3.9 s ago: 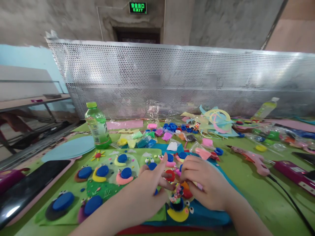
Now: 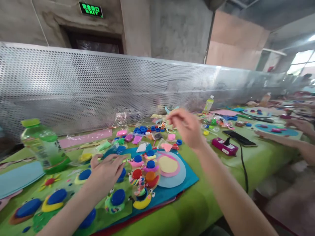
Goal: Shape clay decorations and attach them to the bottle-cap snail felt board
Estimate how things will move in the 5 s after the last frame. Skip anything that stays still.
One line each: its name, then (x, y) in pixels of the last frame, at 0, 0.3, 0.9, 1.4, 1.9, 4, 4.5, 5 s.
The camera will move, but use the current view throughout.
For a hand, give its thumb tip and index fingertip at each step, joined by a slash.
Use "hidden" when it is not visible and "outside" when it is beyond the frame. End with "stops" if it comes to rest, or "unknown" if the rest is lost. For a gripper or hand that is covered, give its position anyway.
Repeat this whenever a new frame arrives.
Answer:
peach clay in a clear bag: (166, 147) (165, 146) (163, 145) (164, 139) (162, 139) (153, 142) stops
left hand: (120, 161)/(126, 158) (120, 163)/(126, 160) (123, 170)/(132, 166) stops
right hand: (163, 124)/(159, 124) (159, 142)/(155, 142) (163, 148)/(161, 141) (163, 142)/(162, 137) (160, 143)/(159, 138) (173, 138)/(171, 138) (196, 141)/(202, 142) (192, 133)/(197, 132)

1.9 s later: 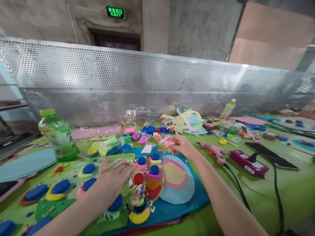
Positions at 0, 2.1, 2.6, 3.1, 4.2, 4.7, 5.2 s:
peach clay in a clear bag: (169, 143) (160, 144) stops
right hand: (167, 147)/(166, 141) (182, 143)/(180, 142) (210, 149)/(216, 151) (206, 140)/(211, 139) unknown

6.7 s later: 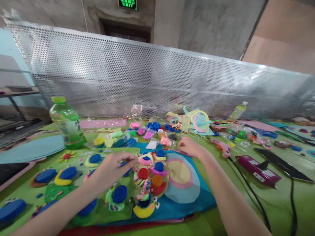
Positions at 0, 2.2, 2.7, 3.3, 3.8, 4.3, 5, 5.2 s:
peach clay in a clear bag: (165, 142) (165, 142) (165, 142) (165, 142) (165, 142) (165, 142) (179, 138) (173, 134)
right hand: (176, 148)/(177, 151) (184, 139)/(187, 140) (184, 140)/(186, 141) (184, 141)/(186, 142) (176, 141)/(177, 136) (166, 143)/(167, 141) (179, 141)/(180, 130) (175, 140)/(172, 127)

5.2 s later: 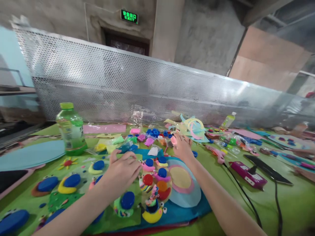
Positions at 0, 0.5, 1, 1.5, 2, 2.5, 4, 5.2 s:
white bottle cap: hidden hidden hidden (160, 137) (160, 137) (160, 137) (153, 154) (154, 191)
peach clay in a clear bag: (174, 140) (163, 142) (170, 146) (170, 147) (169, 149) hidden (171, 150) (171, 150)
right hand: (176, 146)/(173, 134) (162, 143)/(160, 140) (171, 148)/(170, 141) (172, 152)/(167, 145) (172, 149)/(170, 147) (171, 148)/(169, 146) (159, 158)/(158, 151) (160, 199)/(150, 187)

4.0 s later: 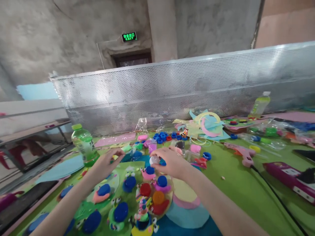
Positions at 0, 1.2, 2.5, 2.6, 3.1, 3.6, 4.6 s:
white bottle cap: (155, 161) (147, 204) (163, 187) (164, 190) (176, 220) (174, 219) (179, 221)
left hand: (124, 155)/(123, 156) (125, 164)/(126, 167) (131, 174)/(132, 172) (131, 174)/(132, 172) (130, 174)/(131, 170) (129, 176)/(131, 173) (120, 172)/(129, 172)
right hand: (153, 166)/(152, 158) (143, 216)/(133, 201) (150, 181)/(160, 185) (151, 186)/(160, 188) (172, 220)/(170, 213) (171, 218)/(171, 212) (175, 213)/(178, 209)

